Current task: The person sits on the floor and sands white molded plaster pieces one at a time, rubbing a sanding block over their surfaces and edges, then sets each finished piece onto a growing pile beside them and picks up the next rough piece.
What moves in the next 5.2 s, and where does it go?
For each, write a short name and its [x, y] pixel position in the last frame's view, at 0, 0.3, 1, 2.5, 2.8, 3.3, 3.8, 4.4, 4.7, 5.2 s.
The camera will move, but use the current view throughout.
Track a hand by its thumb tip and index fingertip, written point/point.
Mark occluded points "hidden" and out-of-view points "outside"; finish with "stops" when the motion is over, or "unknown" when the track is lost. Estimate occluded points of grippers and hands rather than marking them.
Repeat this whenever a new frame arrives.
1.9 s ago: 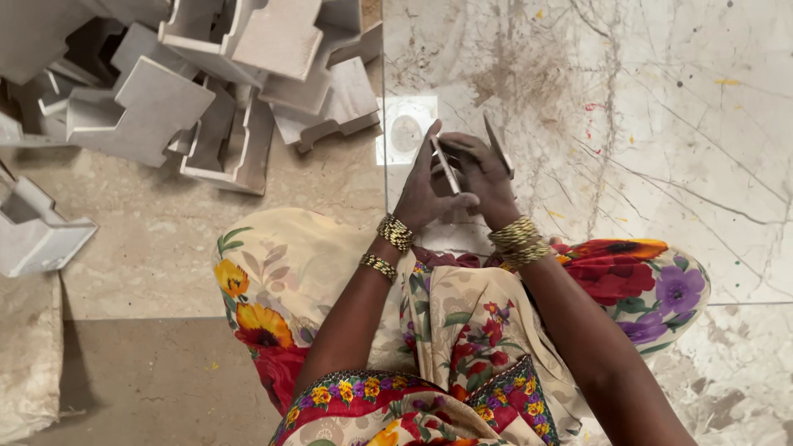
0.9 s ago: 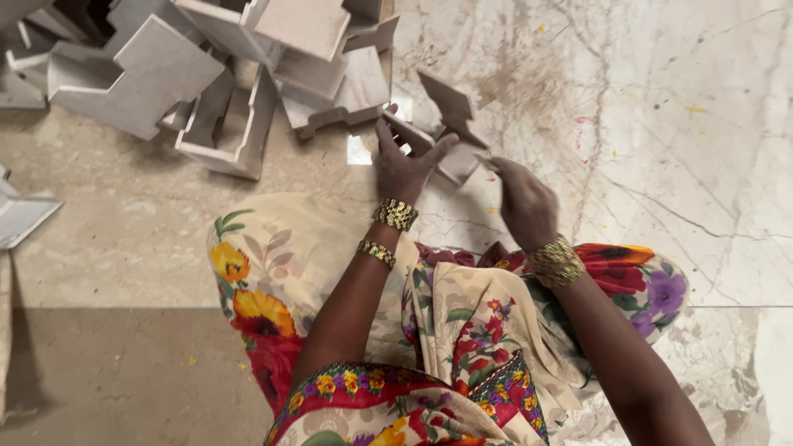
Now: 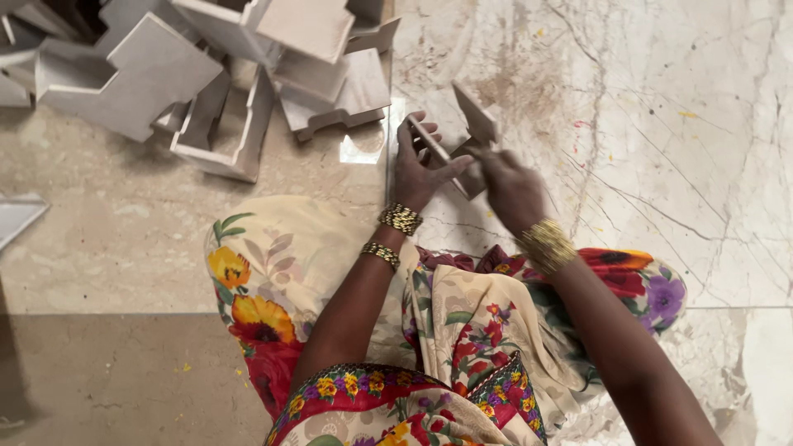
white U-shaped molded piece: [456, 142] [456, 145] [428, 140] [445, 152] [451, 146] [442, 148] [441, 143] [440, 143] [454, 138] [444, 139]
dark sanding block: [475, 154] [493, 153] [534, 151] [520, 153] [509, 175] [498, 164] [487, 165] [495, 161] [528, 157] [506, 158]
left hand: [469, 165]/[422, 117] [464, 179]/[431, 124] [397, 152]/[333, 148] [414, 127]/[423, 141] [416, 134]/[432, 123] [445, 197]/[456, 184] [460, 192]/[453, 175] [466, 188]/[454, 183] [478, 193]/[479, 149] [464, 192]/[466, 163]
right hand: [487, 172]/[477, 152] [457, 181]/[445, 170] [549, 148]/[548, 135] [522, 155]/[522, 139] [514, 172]/[507, 176] [504, 162]/[505, 153] [485, 168]/[482, 161] [507, 165]/[508, 152] [535, 156]/[539, 146] [533, 147]/[535, 143]

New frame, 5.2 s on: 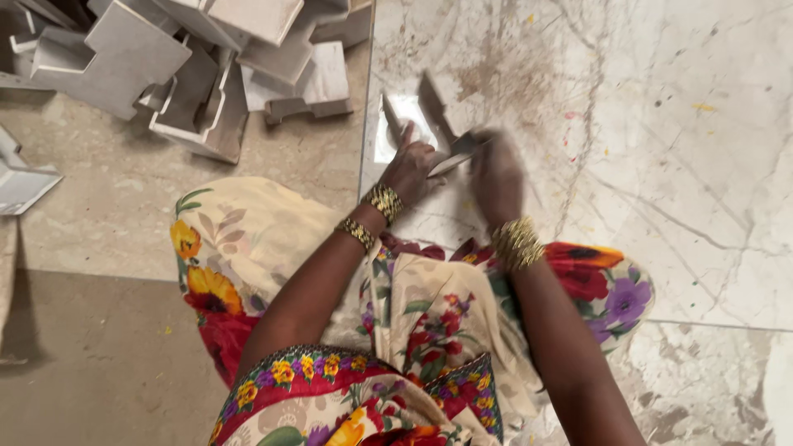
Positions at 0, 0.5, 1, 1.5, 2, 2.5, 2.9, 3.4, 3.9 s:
white U-shaped molded piece: [425, 129] [409, 129] [422, 142] [417, 144] [422, 145] [420, 131] [426, 130] [400, 140] [409, 139]
dark sanding block: [468, 145] [470, 151] [457, 167] [476, 113] [498, 127] [459, 150] [482, 136] [507, 127] [474, 129]
left hand: [445, 183]/[447, 154] [464, 161]/[423, 138] [441, 172]/[435, 131] [422, 173]/[423, 137] [421, 176]/[422, 167] [433, 167]/[437, 156] [433, 156]/[428, 161] [425, 170]/[424, 147] [425, 177]/[432, 152]
right hand: [496, 134]/[496, 130] [472, 154]/[482, 146] [458, 164]/[461, 164] [480, 120]/[478, 111] [504, 124]/[502, 108] [473, 148]/[463, 129] [494, 135]/[490, 121] [511, 133]/[511, 116] [483, 152]/[473, 121]

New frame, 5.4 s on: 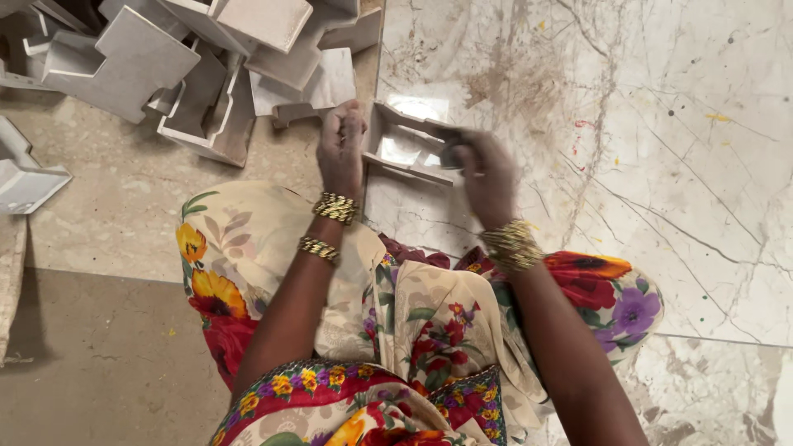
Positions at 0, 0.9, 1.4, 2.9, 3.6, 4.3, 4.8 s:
white U-shaped molded piece: [411, 146] [429, 161] [440, 165] [444, 158] [431, 150] [436, 141] [450, 149]
dark sanding block: [451, 149] [400, 153] [409, 159] [411, 146] [406, 152] [417, 160] [510, 136]
left hand: [354, 109]/[355, 100] [380, 136]/[401, 133] [393, 141]/[410, 136] [392, 143]/[396, 137] [385, 131]/[392, 113] [382, 133]/[390, 110] [443, 188]/[394, 112]
right hand: [462, 146]/[462, 134] [412, 151]/[409, 139] [416, 167]/[418, 165] [418, 152]/[419, 148] [419, 150]/[423, 148] [409, 162]/[411, 155] [518, 133]/[521, 129]

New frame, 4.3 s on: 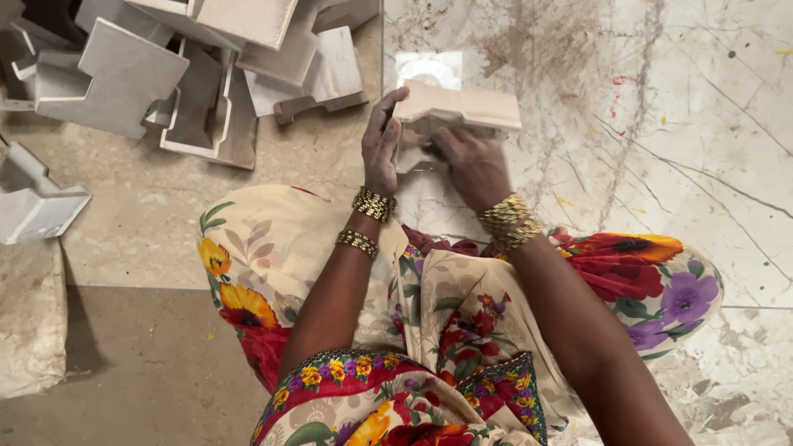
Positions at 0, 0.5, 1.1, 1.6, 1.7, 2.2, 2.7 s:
white U-shaped molded piece: [454, 121] [470, 132] [472, 140] [464, 145] [470, 141] [454, 112] [458, 124]
dark sanding block: [434, 145] [538, 107] [531, 103] [585, 89] [609, 80] [590, 84] [472, 135]
left hand: [393, 121]/[399, 91] [464, 174]/[404, 96] [459, 175]/[406, 107] [478, 177]/[499, 115] [495, 160]/[535, 116] [483, 206]/[496, 144] [424, 121]/[414, 107]
right hand: [426, 149]/[427, 140] [547, 103]/[551, 98] [549, 92]/[548, 89] [608, 79]/[601, 77] [635, 69]/[624, 71] [612, 75]/[603, 68] [487, 135]/[485, 124]

